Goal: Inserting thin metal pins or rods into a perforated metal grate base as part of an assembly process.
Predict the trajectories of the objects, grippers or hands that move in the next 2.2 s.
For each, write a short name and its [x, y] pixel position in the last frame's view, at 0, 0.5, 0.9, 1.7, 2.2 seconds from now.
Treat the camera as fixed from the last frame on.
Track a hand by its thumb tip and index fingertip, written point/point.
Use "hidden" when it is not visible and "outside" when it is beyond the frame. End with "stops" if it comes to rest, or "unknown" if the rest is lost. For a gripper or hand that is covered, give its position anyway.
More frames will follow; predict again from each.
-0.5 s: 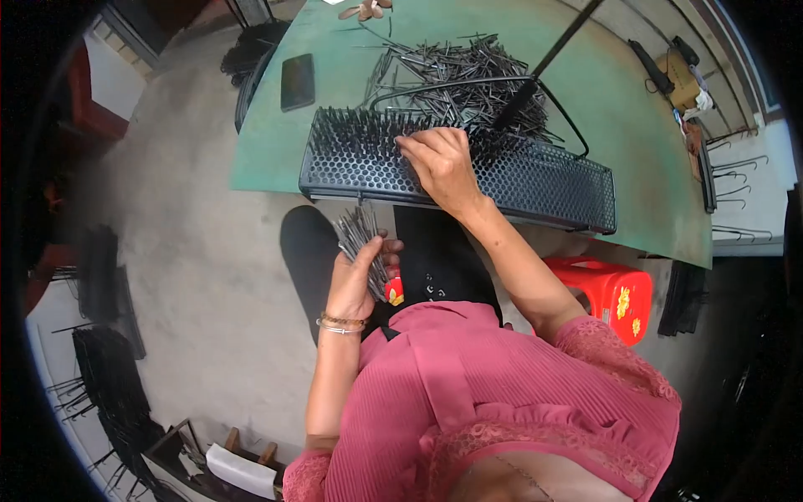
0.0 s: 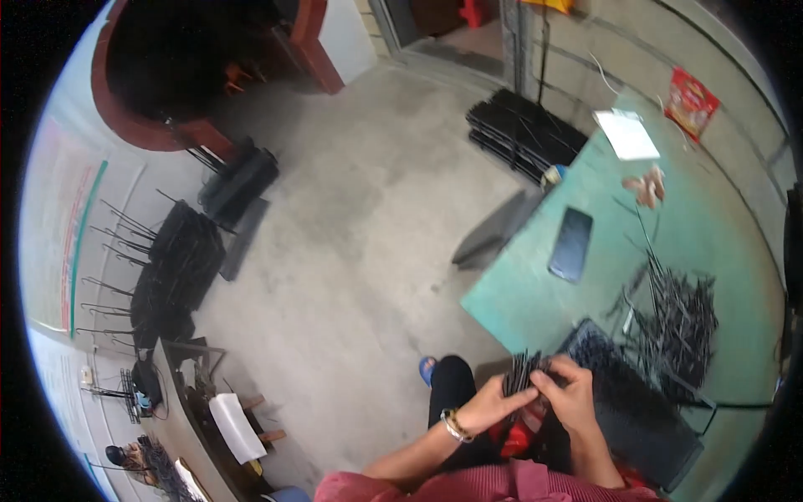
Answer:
bundle of thin metal pins: [521, 376] [256, 338] [219, 207] [219, 164] [239, 102]
left hand: [535, 388]/[539, 389] [257, 323]/[272, 328] [218, 199]/[226, 206] [221, 159]/[221, 161] [239, 99]/[243, 101]
right hand: [537, 375]/[541, 373] [286, 300]/[287, 317] [247, 209]/[237, 224] [277, 88]/[278, 91] [320, 81]/[321, 86]

